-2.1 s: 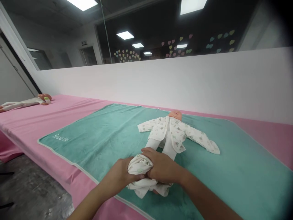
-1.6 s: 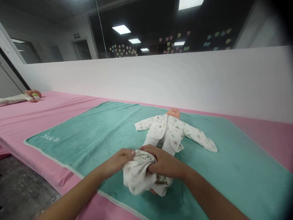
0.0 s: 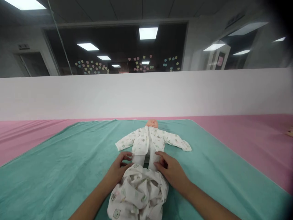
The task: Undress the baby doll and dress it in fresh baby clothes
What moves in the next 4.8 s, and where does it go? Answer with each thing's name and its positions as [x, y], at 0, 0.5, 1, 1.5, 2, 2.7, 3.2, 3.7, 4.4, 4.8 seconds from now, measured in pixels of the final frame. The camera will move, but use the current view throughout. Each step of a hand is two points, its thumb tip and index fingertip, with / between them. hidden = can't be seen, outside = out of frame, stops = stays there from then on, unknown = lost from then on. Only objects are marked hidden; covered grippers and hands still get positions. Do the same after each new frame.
white patterned baby pants: [139, 192] [139, 190] [146, 190] [158, 190] [159, 193] [156, 193] [154, 193] [155, 194] [155, 182] [157, 180]
left hand: [133, 162]/[132, 156] [137, 149]/[136, 148] [143, 154]/[142, 146] [145, 157]/[142, 148] [150, 174]/[149, 172] [146, 164]/[146, 165] [146, 161]/[145, 164] [147, 163]/[145, 163] [147, 149]/[145, 155] [148, 151]/[145, 141]
right hand: [157, 162]/[156, 155] [163, 152]/[164, 148] [161, 155]/[166, 142] [165, 153]/[167, 141] [168, 154]/[168, 143] [166, 175]/[162, 170] [167, 181]/[162, 175] [171, 180]/[167, 178] [166, 158]/[168, 159] [166, 147]/[165, 147]

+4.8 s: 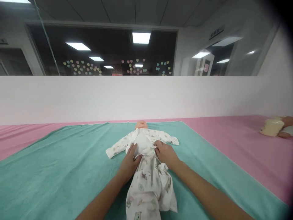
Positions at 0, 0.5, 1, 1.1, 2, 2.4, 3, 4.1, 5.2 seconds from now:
white patterned baby pants: [149, 183] [150, 183] [149, 184] [149, 184] [144, 175] [145, 174] [144, 171] [144, 173] [141, 168]
left hand: [140, 155]/[137, 145] [140, 155]/[132, 144] [140, 156]/[134, 146] [140, 156]/[135, 145] [133, 142]/[133, 145] [139, 141]/[136, 141] [129, 141]/[128, 142] unknown
right hand: [158, 150]/[157, 149] [156, 151]/[156, 139] [155, 151]/[155, 140] [155, 151]/[155, 140] [155, 139]/[155, 143] [153, 141]/[152, 141] [142, 135]/[143, 135] [159, 153]/[155, 148] [155, 145]/[150, 141]

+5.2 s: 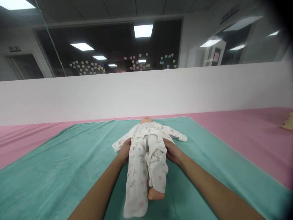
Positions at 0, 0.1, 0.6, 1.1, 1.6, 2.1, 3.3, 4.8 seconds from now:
white patterned baby pants: [146, 164] [145, 163] [145, 167] [146, 168] [148, 170] [148, 173] [146, 172] [146, 171]
left hand: [140, 145]/[140, 141] [140, 145]/[139, 142] [136, 146]/[135, 142] [136, 146]/[134, 141] [138, 146]/[137, 142] [136, 140]/[136, 143] [138, 135]/[136, 136] [133, 138]/[134, 144]
right hand: [159, 142]/[155, 137] [159, 142]/[155, 138] [158, 144]/[159, 145] unknown

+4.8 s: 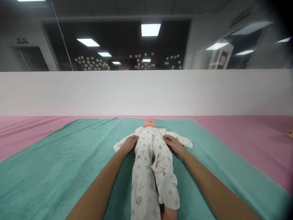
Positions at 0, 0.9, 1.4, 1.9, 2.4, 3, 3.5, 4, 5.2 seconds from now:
white patterned baby pants: [151, 170] [152, 170] [151, 172] [152, 173] [152, 174] [153, 176] [153, 175] [154, 175] [152, 173]
left hand: [139, 136]/[138, 142] [139, 135]/[137, 142] [140, 136]/[138, 142] [140, 135]/[139, 141] [148, 135]/[147, 136] [147, 132]/[147, 133] [145, 134]/[145, 134] [144, 135]/[144, 136] [140, 136]/[136, 139]
right hand: [163, 139]/[162, 140] [164, 138]/[161, 136] [160, 135]/[158, 134] [160, 135]/[159, 134] [155, 137]/[154, 134] [154, 135]/[155, 136] [163, 135]/[167, 140] [169, 136]/[170, 139] [156, 132]/[157, 133]

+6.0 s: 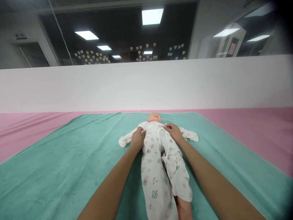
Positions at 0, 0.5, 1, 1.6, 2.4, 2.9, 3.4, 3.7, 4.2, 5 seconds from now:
white patterned baby pants: [160, 165] [161, 163] [161, 163] [152, 153] [156, 156] [159, 155] [158, 157] [157, 158] stops
baby doll in white shirt: [155, 131] [157, 130] [156, 130] [155, 126] stops
left hand: [145, 132]/[144, 132] [145, 137]/[146, 140] [146, 145]/[150, 140] [144, 132]/[146, 132] [147, 132]/[147, 129] [150, 135]/[149, 130] [151, 135]/[151, 129] [150, 135]/[150, 130] [151, 133]/[150, 129] [145, 131]/[146, 131]

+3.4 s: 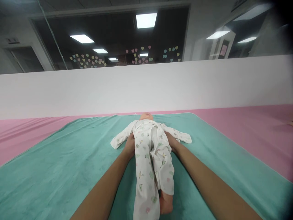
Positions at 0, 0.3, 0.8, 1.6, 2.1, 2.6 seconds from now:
left hand: [145, 138]/[144, 132] [144, 138]/[144, 133] [144, 136]/[144, 132] [139, 134]/[141, 134] unknown

